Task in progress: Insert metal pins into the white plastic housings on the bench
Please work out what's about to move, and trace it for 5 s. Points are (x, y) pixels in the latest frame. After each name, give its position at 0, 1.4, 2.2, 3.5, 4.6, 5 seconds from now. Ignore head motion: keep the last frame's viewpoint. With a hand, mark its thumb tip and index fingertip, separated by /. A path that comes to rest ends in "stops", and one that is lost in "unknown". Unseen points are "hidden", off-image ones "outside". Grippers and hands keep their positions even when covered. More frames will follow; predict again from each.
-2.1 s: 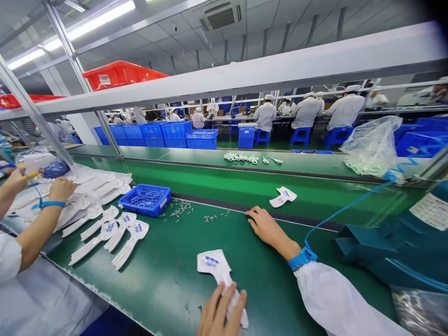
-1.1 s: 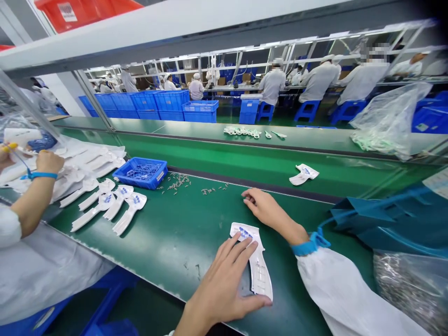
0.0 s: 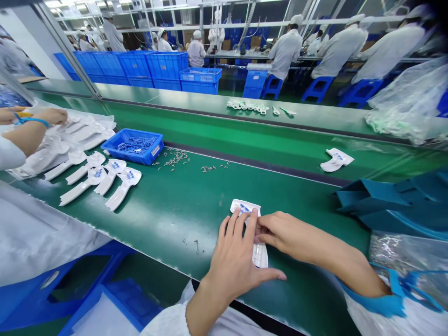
left hand: (293, 281)/(257, 211) (288, 281)/(256, 210) (288, 285)/(256, 211) (285, 278)/(253, 210) (279, 276)/(256, 209) (279, 275)/(256, 210)
right hand: (253, 234)/(257, 242) (255, 234)/(258, 240) (256, 235)/(263, 236) (252, 178)/(247, 178) (260, 233)/(259, 243) (258, 234)/(260, 245)

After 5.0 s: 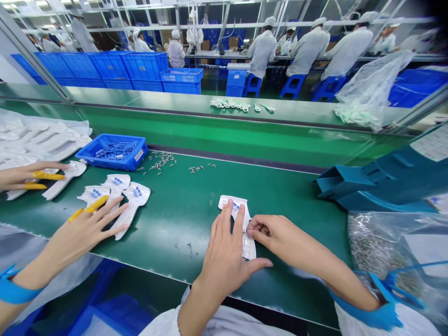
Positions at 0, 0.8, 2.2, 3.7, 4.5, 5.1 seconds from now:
white plastic housing: (241, 221) (243, 221) (292, 127) stops
white plastic housing: (132, 205) (132, 205) (132, 205) (220, 216) (227, 224) (228, 229)
white plastic housing: (114, 189) (114, 189) (114, 189) (180, 200) (183, 194) (183, 194)
white plastic housing: (93, 199) (93, 199) (93, 199) (152, 220) (158, 212) (158, 212)
left hand: (272, 267)/(244, 206) (261, 244)/(238, 202) (253, 135)/(249, 126) (215, 229)/(207, 208) (237, 263)/(241, 233) (222, 222)/(227, 211)
right hand: (249, 229)/(252, 240) (259, 195)/(258, 199) (259, 195)/(250, 196) (219, 179)/(200, 169) (250, 182)/(245, 179) (224, 183)/(221, 184)

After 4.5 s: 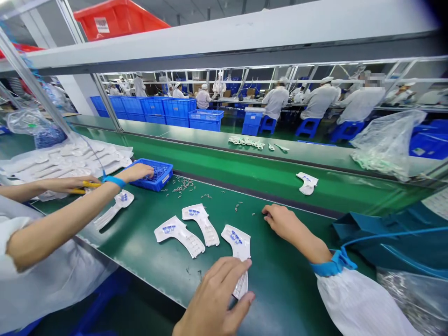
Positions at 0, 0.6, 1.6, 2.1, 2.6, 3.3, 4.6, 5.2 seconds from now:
small metal pin: hidden hidden (252, 202) (251, 201) (253, 207) (253, 204) (256, 216) hidden
left hand: (249, 298)/(254, 264) (236, 249)/(241, 240) (247, 204)/(250, 205) (247, 202)/(249, 203) (250, 208)/(252, 207) (252, 205)/(253, 199) (250, 230)/(252, 220) (281, 316)/(247, 237)
right hand: (265, 216)/(260, 213) (239, 213)/(236, 214) (252, 203)/(253, 209) (253, 203)/(254, 205) (254, 207)/(255, 209) (257, 204)/(257, 207) (258, 218)/(259, 220) (248, 267)/(251, 269)

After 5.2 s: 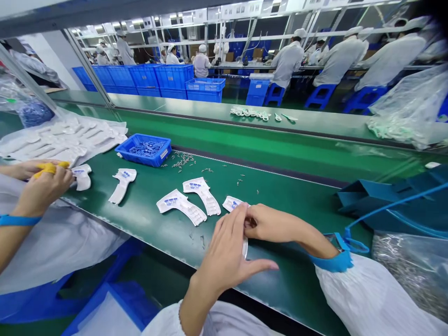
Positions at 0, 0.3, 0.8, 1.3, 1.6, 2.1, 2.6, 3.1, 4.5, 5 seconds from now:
white plastic housing: (239, 218) (237, 216) (240, 217) (241, 217) (244, 217) (243, 221) (243, 223) (243, 220) (290, 162) (293, 135)
left hand: (276, 270)/(246, 205) (277, 269)/(240, 201) (275, 263)/(238, 200) (273, 260)/(240, 199) (270, 257)/(241, 201) (253, 238)/(235, 201) (244, 230)/(235, 205) (267, 261)/(251, 216) (268, 168)/(259, 157) (288, 138)/(284, 132)
right hand: (246, 232)/(249, 233) (245, 234)/(248, 237) (245, 234)/(246, 236) (245, 234)/(243, 235) (258, 203)/(253, 199) (255, 210)/(250, 204) (245, 222)/(246, 229) (246, 232)/(249, 240) (286, 189)/(283, 193) (290, 187)/(286, 191)

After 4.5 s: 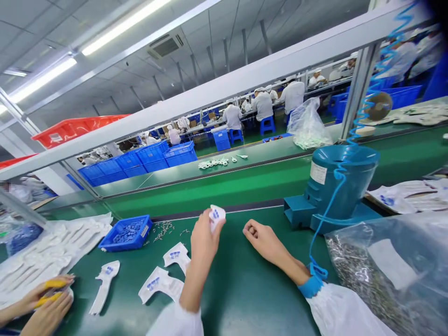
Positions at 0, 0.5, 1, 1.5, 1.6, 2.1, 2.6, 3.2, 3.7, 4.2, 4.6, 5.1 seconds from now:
white plastic housing: (216, 218) (236, 182) (234, 191) stops
white plastic housing: (181, 259) (181, 259) (181, 260) (201, 272) (207, 275) (214, 277) (212, 278) (211, 276) stops
left hand: (221, 219)/(215, 211) (239, 182)/(235, 178) (198, 266)/(191, 254) (227, 313)/(224, 294) (233, 317)/(231, 298) (235, 314)/(236, 302) (233, 314)/(236, 305) (260, 309)/(219, 259) (258, 308)/(217, 259) (257, 308)/(220, 259) (263, 316)/(217, 257) (263, 315)/(218, 258)
right hand: (245, 230)/(246, 234) (250, 226)/(250, 230) (236, 239)/(231, 231) (221, 236)/(220, 239) (225, 237)/(224, 240) (234, 247)/(236, 251) (234, 258)/(237, 261) (234, 273)/(235, 279) (227, 285)/(231, 294) (228, 284)/(229, 285) (235, 251)/(235, 252) (244, 266)/(243, 271)

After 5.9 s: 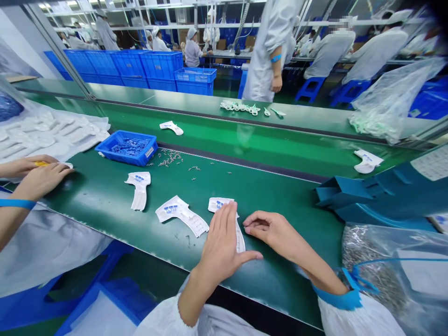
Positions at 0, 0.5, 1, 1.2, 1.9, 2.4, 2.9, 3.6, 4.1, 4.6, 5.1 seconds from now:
white plastic housing: (228, 216) (228, 215) (226, 215) (228, 216) (245, 197) (272, 123) (297, 144) stops
white plastic housing: (181, 212) (181, 212) (181, 212) (181, 212) (181, 212) (181, 212) (196, 218) (221, 227) (229, 230) (227, 227) (225, 224)
left hand: (265, 259)/(237, 204) (264, 258)/(237, 204) (261, 260)/(232, 202) (254, 255)/(230, 203) (245, 202)/(241, 178) (279, 137)/(280, 126) (264, 159)/(260, 151) (236, 251)/(237, 225) (176, 214)/(207, 200) (259, 273)/(230, 212) (253, 273)/(228, 212)
right hand: (245, 229)/(244, 229) (245, 228)/(234, 226) (240, 227)/(237, 224) (239, 230)/(235, 217) (267, 191)/(262, 194) (268, 190)/(262, 193) (264, 193)/(256, 192) (233, 177)/(230, 177) (260, 216)/(257, 220) (234, 230)/(236, 237) (235, 228)/(235, 230)

